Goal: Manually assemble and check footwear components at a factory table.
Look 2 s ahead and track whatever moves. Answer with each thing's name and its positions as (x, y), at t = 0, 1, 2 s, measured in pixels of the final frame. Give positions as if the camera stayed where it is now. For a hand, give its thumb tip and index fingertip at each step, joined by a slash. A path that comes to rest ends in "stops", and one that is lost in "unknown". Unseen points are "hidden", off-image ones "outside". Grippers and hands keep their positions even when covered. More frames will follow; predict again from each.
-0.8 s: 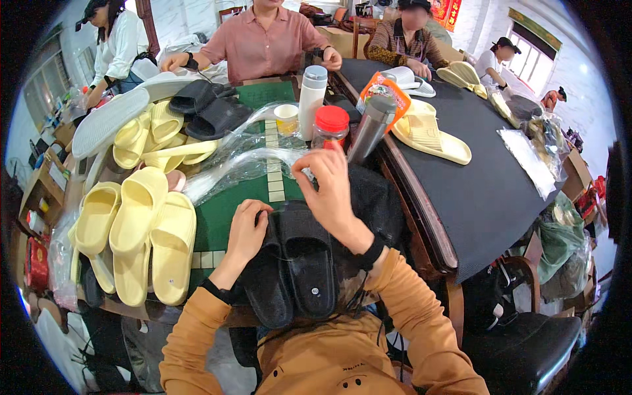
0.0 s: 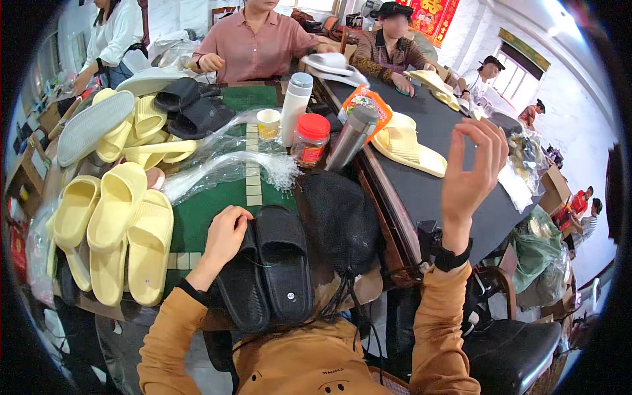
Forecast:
pale yellow slide sandal: (410, 151) (414, 150) (422, 170)
right hand: (455, 131)/(458, 129) (414, 155)/(413, 156) (444, 166)/(444, 169)

